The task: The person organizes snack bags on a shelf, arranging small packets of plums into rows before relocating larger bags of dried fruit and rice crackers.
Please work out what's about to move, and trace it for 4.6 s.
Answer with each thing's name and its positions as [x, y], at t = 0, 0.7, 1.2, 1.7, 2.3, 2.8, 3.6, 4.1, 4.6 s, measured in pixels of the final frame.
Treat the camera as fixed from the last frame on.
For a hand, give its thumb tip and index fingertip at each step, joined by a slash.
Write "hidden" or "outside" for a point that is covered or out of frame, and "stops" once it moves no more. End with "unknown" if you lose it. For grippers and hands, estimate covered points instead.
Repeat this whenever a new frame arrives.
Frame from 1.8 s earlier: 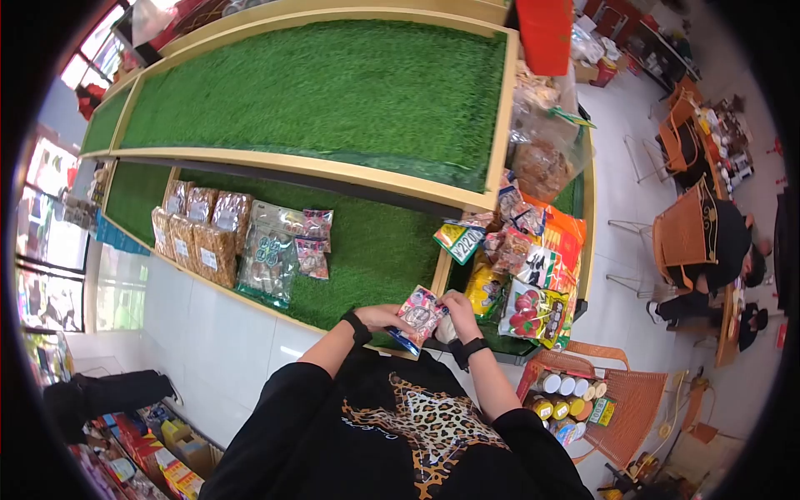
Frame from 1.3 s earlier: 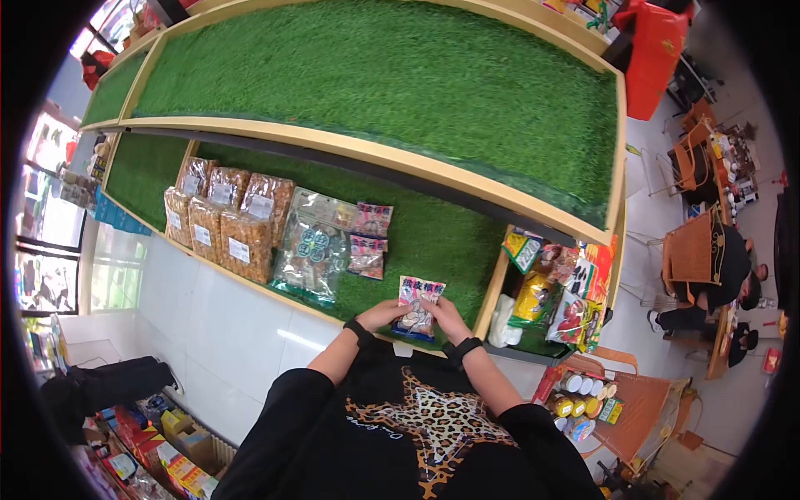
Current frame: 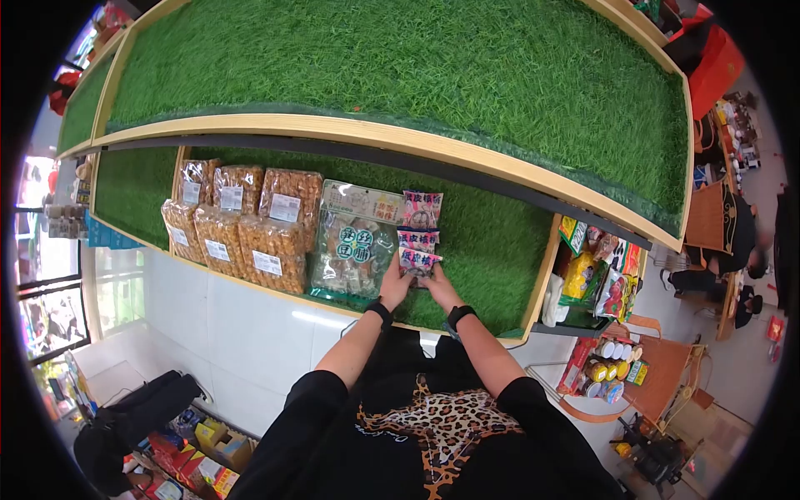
orange-red plum packet: hidden hidden hidden hidden hidden [543, 280] [483, 324] [436, 314] [415, 300]
left hand: [411, 275]/[399, 249] [424, 287]/[429, 256] [480, 276]/[466, 252] [596, 235]/[586, 207] [578, 222]/[570, 212] [548, 278]/[535, 268] [481, 323]/[466, 333] [433, 311]/[424, 309] [411, 302]/[403, 288]
right hand: [419, 278]/[426, 256] [484, 285]/[493, 273] [584, 284]/[577, 277] [618, 228]/[614, 220] [604, 211]/[600, 203] [548, 276]/[533, 276] [486, 313]/[477, 314] [443, 314]/[440, 308] [423, 306]/[427, 296]

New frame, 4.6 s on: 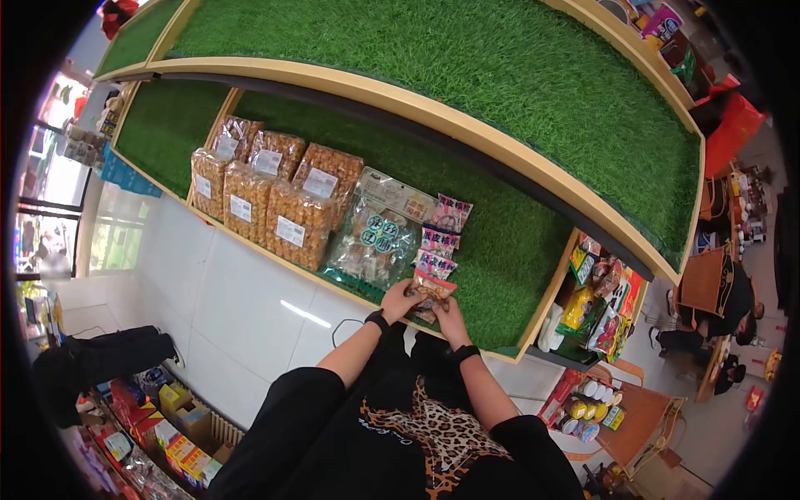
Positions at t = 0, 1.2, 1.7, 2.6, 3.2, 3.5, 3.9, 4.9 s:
orange-red plum packet: [428, 297] [418, 289] [423, 287] [410, 288] stops
pink and blue plum packet: hidden hidden hidden hidden [629, 218] [616, 214] [630, 252] [519, 315]
left hand: [425, 297]/[418, 285] [420, 306]/[420, 295] [425, 294]/[429, 287] [524, 308]/[507, 310] [625, 247]/[621, 241] [613, 236]/[608, 227] [571, 249]/[569, 249] [518, 302]/[508, 301]
right hand: [434, 305]/[438, 297] [461, 306]/[462, 306] [523, 339]/[518, 338] [602, 304]/[596, 303] [632, 242]/[635, 233] [620, 230]/[623, 227] [634, 263]/[629, 263] [525, 326]/[521, 312]

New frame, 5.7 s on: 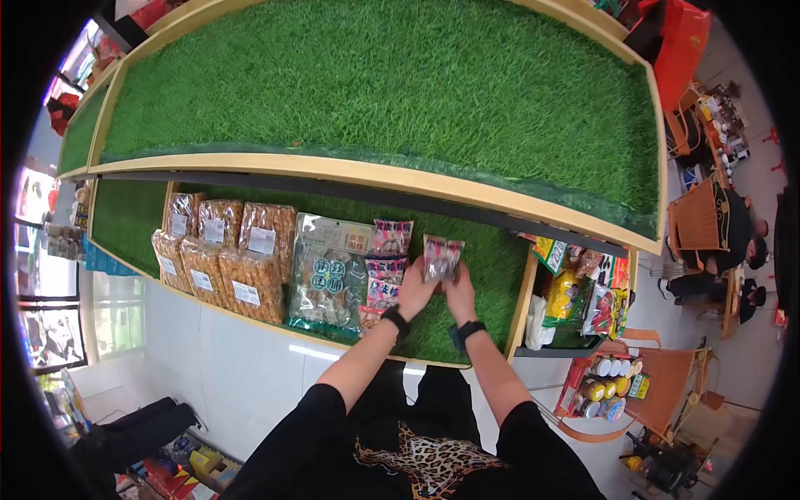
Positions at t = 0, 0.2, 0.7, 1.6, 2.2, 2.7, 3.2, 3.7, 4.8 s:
pink and blue plum packet: hidden hidden hidden [499, 291] [443, 332] [439, 328] [437, 298] [427, 279] [426, 282]
left hand: [437, 279]/[429, 261] [435, 275]/[419, 254] [447, 273]/[433, 253] [464, 281]/[473, 296] [447, 346]/[448, 323] [433, 342]/[430, 330] [430, 315]/[418, 293] [425, 299]/[412, 273] [418, 322]/[418, 307]
right hand: [447, 280]/[458, 261] [438, 274]/[445, 251] [516, 237]/[532, 226] [521, 304]/[521, 304] [460, 326]/[454, 322] [460, 320]/[459, 315] [441, 317]/[450, 301] [436, 297]/[445, 277] [491, 331]/[486, 327]

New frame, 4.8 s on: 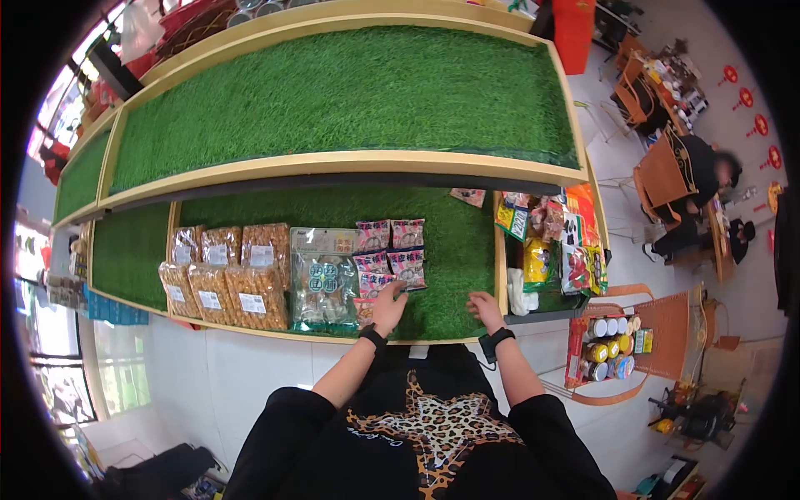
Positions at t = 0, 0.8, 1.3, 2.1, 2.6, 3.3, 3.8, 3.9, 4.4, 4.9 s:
pink and blue plum packet: hidden hidden hidden hidden [512, 242] [464, 299] [427, 306] [420, 298] [405, 288] [409, 284]
left hand: [405, 295]/[402, 283] [489, 274]/[488, 267] [517, 252]/[513, 247] [510, 214]/[502, 209] [512, 234]/[511, 231] [446, 271]/[459, 287] [410, 283]/[415, 284] [405, 289]/[403, 284] [409, 298]/[406, 290] [421, 295]/[416, 285]
right hand: [472, 297]/[468, 296] [549, 265]/[543, 262] [543, 225]/[539, 216] [531, 205]/[526, 202] [532, 240]/[519, 227] [464, 300]/[459, 293] [431, 310]/[432, 302] [424, 302]/[425, 294] [414, 288]/[422, 281] [457, 271]/[460, 265]

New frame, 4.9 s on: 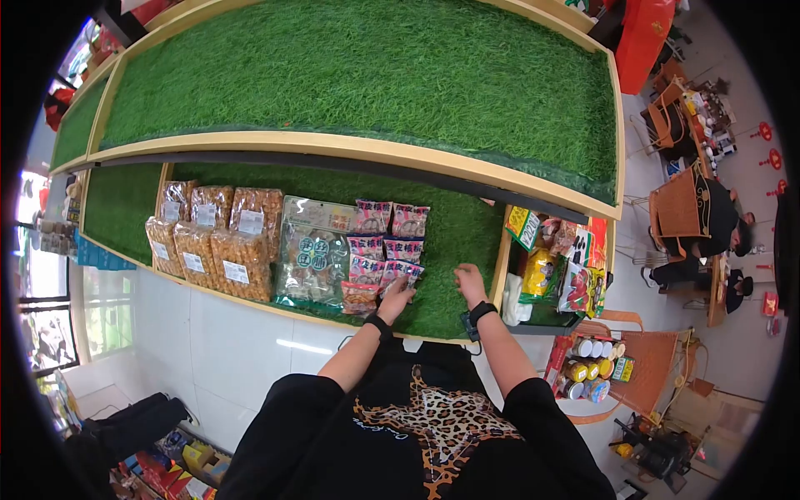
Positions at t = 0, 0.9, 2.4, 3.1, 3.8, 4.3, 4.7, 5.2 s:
orange-red plum packet: [489, 203] hidden [413, 307] [398, 304] [390, 299] stops
left hand: [413, 290]/[409, 277] [409, 305]/[402, 295] [400, 316]/[402, 305] [397, 311]/[397, 300] [441, 305]/[441, 309] [558, 290]/[553, 287] [561, 277]/[554, 272] [569, 261]/[559, 252]
right hand: [455, 271]/[459, 264] [481, 208]/[484, 201] [419, 311]/[421, 299] [408, 311]/[410, 300] [540, 289]/[532, 286] [602, 243]/[594, 243] [576, 237]/[571, 236] [567, 236]/[564, 235]

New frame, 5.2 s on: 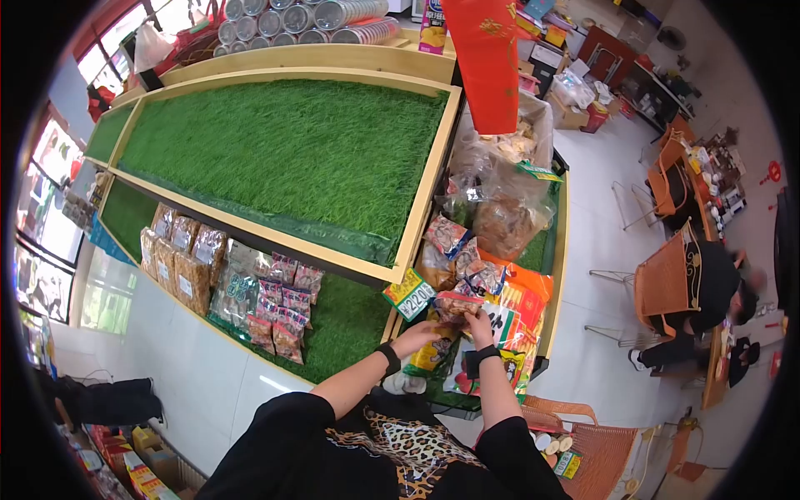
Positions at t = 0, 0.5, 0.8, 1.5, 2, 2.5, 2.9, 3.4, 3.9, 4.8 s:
orange-red plum packet: [455, 311] [392, 339] [341, 361] [272, 357] [268, 361] [282, 343] [316, 305] [318, 289] [320, 285] [326, 292]
pink and blue plum packet: [489, 278] [489, 278] hidden hidden hidden hidden hidden hidden hidden [454, 304]
left hand: [440, 335]/[439, 325] [392, 342]/[396, 334] [344, 356]/[352, 356] [273, 337]/[286, 345] [272, 345]/[268, 355] [292, 340]/[293, 328] [321, 307]/[319, 289] [317, 319]/[320, 300] [295, 316]/[299, 302] [361, 326]/[366, 313]
right hand: [466, 311]/[466, 310] [404, 341]/[408, 334] [354, 349]/[352, 345] [300, 339]/[297, 339] [303, 345]/[300, 345] [303, 346]/[317, 335] [331, 315]/[349, 303] [334, 321]/[350, 301] [331, 316]/[347, 295] [413, 327]/[429, 323]

